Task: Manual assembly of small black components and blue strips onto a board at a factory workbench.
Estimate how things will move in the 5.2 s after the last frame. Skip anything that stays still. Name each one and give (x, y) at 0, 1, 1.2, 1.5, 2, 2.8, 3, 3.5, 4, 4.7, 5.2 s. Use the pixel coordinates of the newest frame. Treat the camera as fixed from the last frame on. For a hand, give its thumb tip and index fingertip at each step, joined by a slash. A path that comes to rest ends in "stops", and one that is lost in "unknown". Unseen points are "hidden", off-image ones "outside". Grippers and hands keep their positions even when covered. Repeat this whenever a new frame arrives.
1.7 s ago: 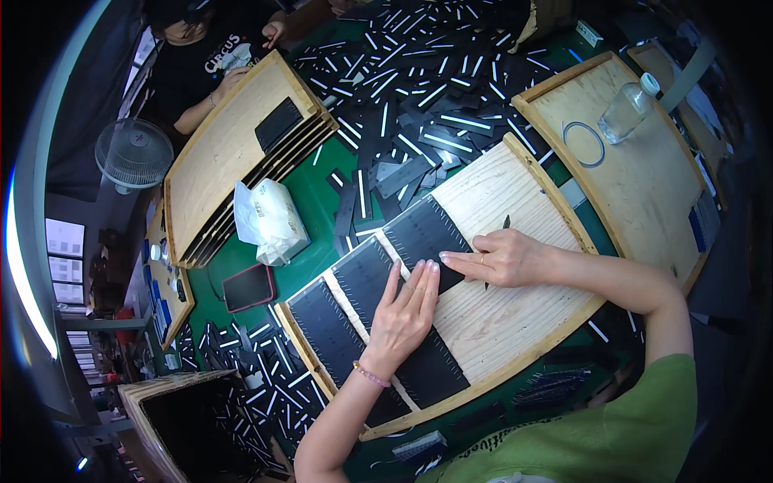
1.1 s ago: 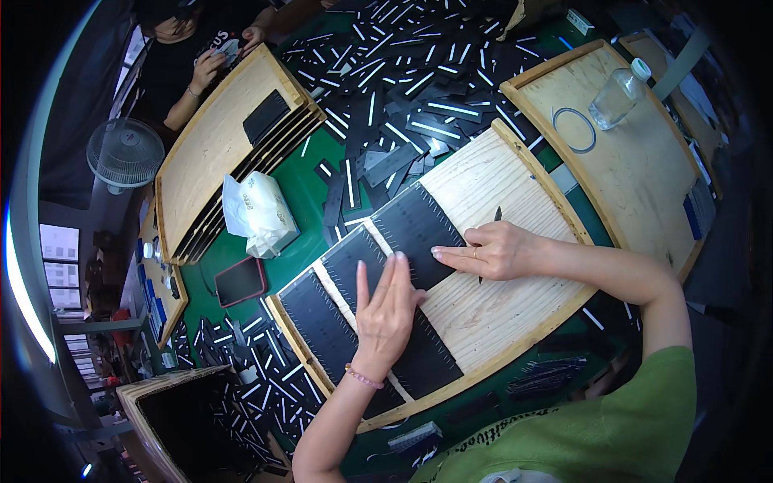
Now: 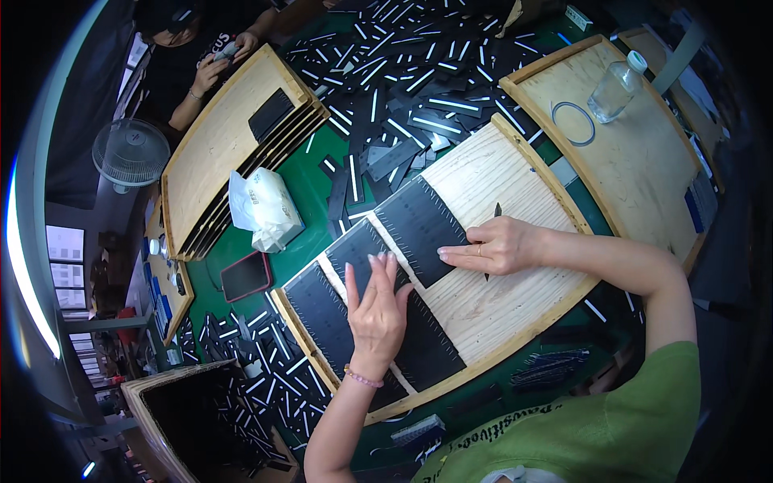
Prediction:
small metal snips: (496, 215) hidden hidden hidden hidden (464, 263) (464, 264) (462, 263) (470, 259) (493, 268) (496, 274)
stack of assembled black strips: (475, 402) (464, 407) (465, 404) (460, 367) (447, 287) (439, 274) (439, 275) (440, 274) (442, 273) (448, 272) (451, 276)
left hand: (405, 284)/(378, 254) (480, 427)/(485, 399) (483, 425)/(487, 394) (490, 438)/(497, 409) (483, 324)/(422, 282) (433, 290)/(403, 250) (430, 285)/(399, 246) (393, 288)/(370, 257) (429, 284)/(407, 249) (433, 291)/(419, 257) (435, 295)/(423, 264)
right hand: (472, 255)/(448, 256) (485, 397)/(478, 387) (484, 393)/(478, 383) (489, 359)/(476, 359) (476, 276)/(456, 265) (469, 262)/(454, 257) (469, 264)/(453, 256) (468, 263)/(451, 255) (469, 257)/(453, 248) (478, 263)/(463, 246) (481, 265)/(466, 250)

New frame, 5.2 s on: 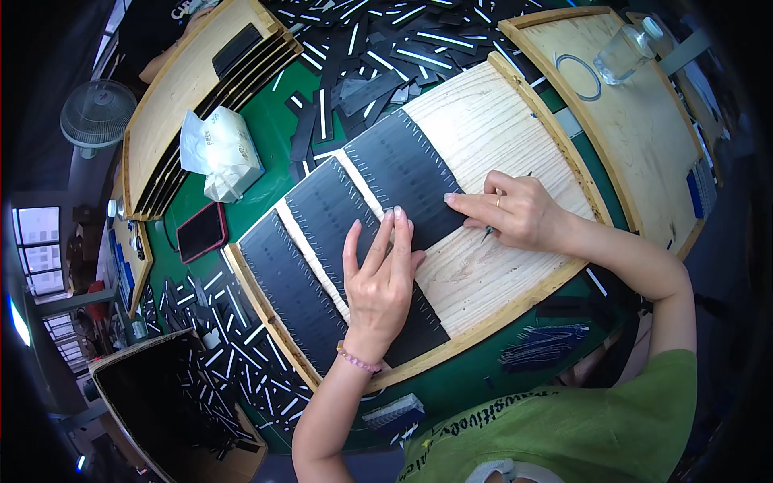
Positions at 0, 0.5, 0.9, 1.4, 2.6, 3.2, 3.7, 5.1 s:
small metal snips: (489, 229) (493, 234) (540, 270) hidden hidden outside hidden (430, 423)
right hand: (470, 218)/(454, 197) (475, 218)/(455, 202) (499, 265)/(482, 248) outside unknown

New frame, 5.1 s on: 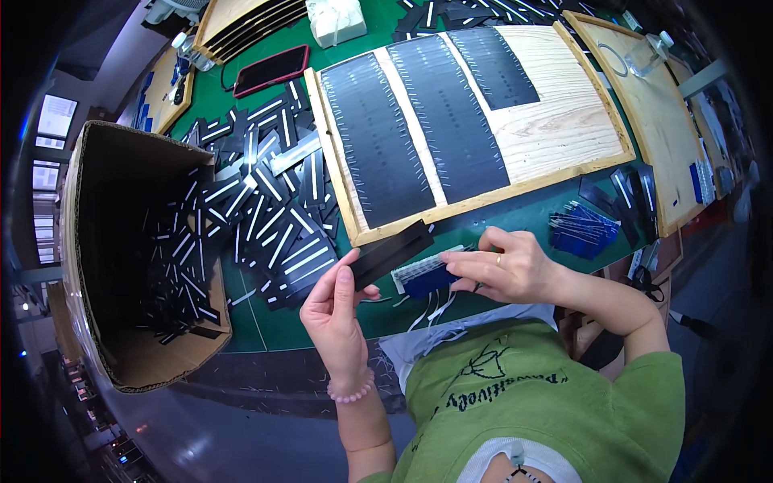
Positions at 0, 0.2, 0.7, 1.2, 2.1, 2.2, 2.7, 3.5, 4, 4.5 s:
small metal snips: (479, 285) (461, 294) (521, 279) (522, 277) (522, 281) (521, 279) (521, 302) (506, 277) (522, 271) (544, 263)
black backing strip: (389, 254) (390, 254) (444, 271) (452, 263) (470, 262) (468, 262) (471, 269) (446, 258) (448, 278) (514, 255)
blue solar cell strip: (429, 278) (440, 280) (457, 283) (459, 281) (468, 285) (468, 283) (463, 282) (442, 269) (445, 277) hidden
left hand: (340, 269)/(348, 250) (343, 268)/(346, 250) (375, 269)/(417, 271) (382, 265)/(422, 269) (417, 279)/(429, 274) (421, 281)/(430, 273) (428, 287)/(428, 279) (425, 290)/(414, 268) (422, 284)/(390, 267) (341, 272)/(326, 249)
right hand: (465, 279)/(453, 263) (481, 295)/(472, 300) (478, 299)/(493, 261) (479, 296)/(494, 259) (479, 300)/(493, 261) (481, 298)/(493, 258) (477, 297)/(486, 283) (482, 280)/(481, 245) (486, 280)/(489, 267) (513, 285)/(502, 245)

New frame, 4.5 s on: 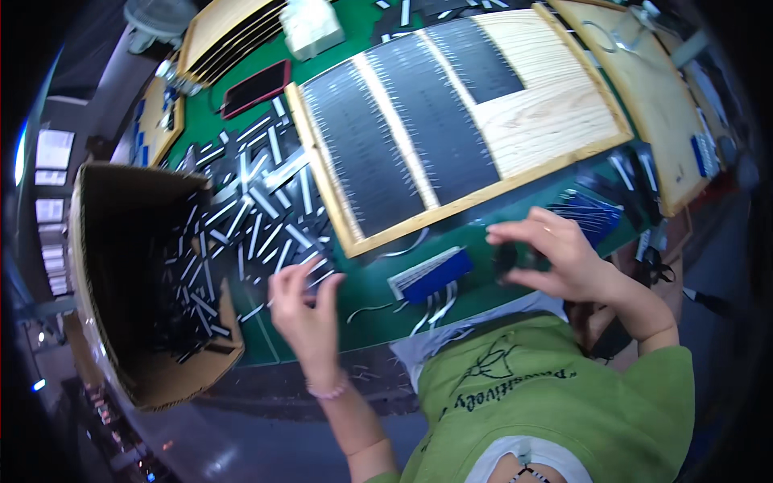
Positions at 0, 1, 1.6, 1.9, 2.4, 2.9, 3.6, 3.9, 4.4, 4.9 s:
small metal snips: (540, 260) hidden hidden (502, 286) (504, 284) (530, 283) (530, 298) (516, 287) (512, 288) (509, 292)
black backing strip: (504, 257) (492, 242) stops
black backing strip: hidden (401, 271) (398, 270) (432, 281) (435, 280) (424, 265) (434, 272) (441, 279) (441, 282) (443, 288)
blue solar cell strip: hidden (436, 278) (436, 278) (445, 295) (448, 295) (457, 292) (459, 305) (453, 295) (451, 297) (446, 301)
left hand: (339, 283)/(322, 262) (358, 282)/(377, 267) (363, 288)/(368, 275) (371, 287)/(410, 285) (372, 286)/(410, 285) (403, 303)/(394, 272) (388, 305)/(399, 278) (377, 298)/(409, 279) (357, 295)/(414, 281) (362, 292)/(417, 289)
right hand: (510, 284)/(494, 246) (469, 327)/(463, 316) (474, 310)/(478, 312) (467, 304)/(482, 274) (469, 304)/(482, 272) (483, 302)/(506, 272) (481, 313)/(503, 284) (474, 303)/(487, 275) (475, 305)/(485, 275) (469, 310)/(479, 278)

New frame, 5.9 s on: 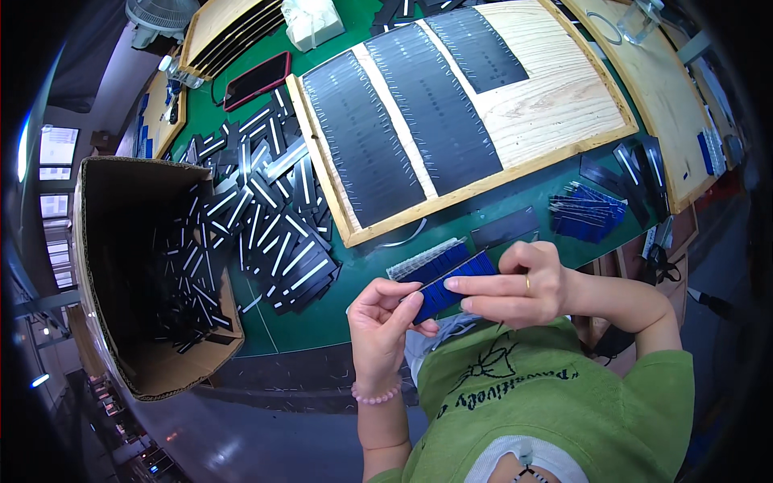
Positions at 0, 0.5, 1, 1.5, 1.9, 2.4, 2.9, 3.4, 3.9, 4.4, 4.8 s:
small metal snips: hidden hidden (517, 230) (500, 252) (496, 250) (498, 251) (507, 257) (515, 257) (541, 246) (556, 303) (538, 242)
black backing strip: (448, 279) (441, 260) (444, 262) (441, 262) (437, 260) (442, 260) (449, 266) (464, 267) (461, 254) (502, 316) (500, 235)
blue solar cell strip: (452, 287) (446, 265) (447, 270) (449, 271) (447, 268) (452, 267) (452, 277) (467, 278) hidden hidden hidden
left hand: (417, 297)/(414, 288) (422, 300)/(408, 275) (426, 297)/(412, 279) (448, 275)/(447, 268) (447, 271)/(446, 268) (453, 270)/(451, 270) (462, 275)/(451, 283) (461, 283)/(459, 278) (427, 271)/(398, 254) (460, 299)/(459, 284) (317, 283)/(297, 261)
right hand: (478, 298)/(470, 301) (462, 315)/(450, 299) (476, 252)/(478, 219) (473, 276)/(465, 233) (469, 274)/(460, 225) (471, 275)/(462, 226) (478, 277)/(468, 235) (482, 283)/(472, 240) (496, 257)/(498, 229) (515, 357)/(498, 280) (525, 253)/(521, 223)

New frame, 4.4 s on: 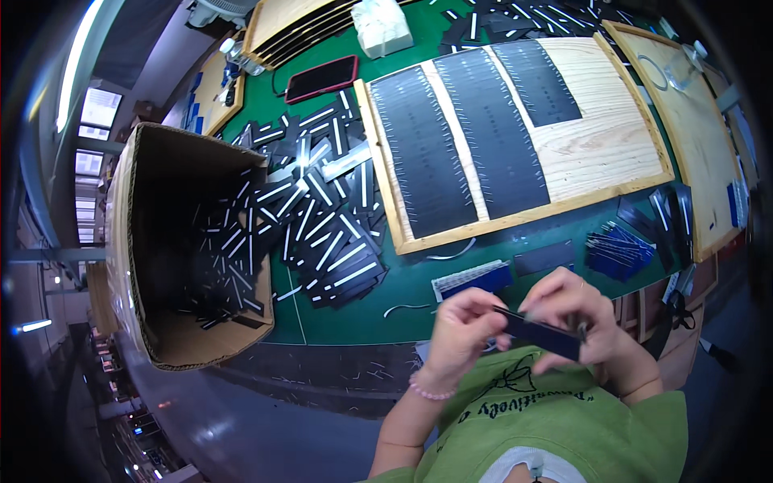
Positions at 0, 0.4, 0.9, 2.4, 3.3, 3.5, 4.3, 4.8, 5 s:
small metal snips: (582, 328) (570, 274) hidden (531, 305) (540, 305) (541, 310) (542, 311) (536, 318) (532, 322)
black backing strip: (537, 333) (538, 264) (539, 259) (560, 246) stops
black backing strip: hidden hidden (341, 291) (421, 267) (484, 284) (485, 286) (486, 287) (482, 300) (477, 300)
blue solar cell strip: hidden (473, 285) (473, 285) (480, 294) (490, 303) (490, 306) (494, 305) (488, 310) (483, 312)
left hand: (496, 316)/(497, 303) (360, 284)/(344, 260) (331, 294)/(329, 282) (383, 281)/(392, 269) (448, 299)/(455, 289) (444, 297)/(452, 289) (451, 303)/(456, 293) (454, 307)/(454, 298) (454, 308)/(453, 300)
right hand: (539, 374)/(536, 303) (557, 282)/(559, 254) (540, 273)/(545, 249) (491, 315)/(509, 279) (498, 318)/(514, 275) (498, 322)/(513, 279) (502, 321)/(513, 281) (497, 323)/(502, 289) (497, 322)/(498, 295)

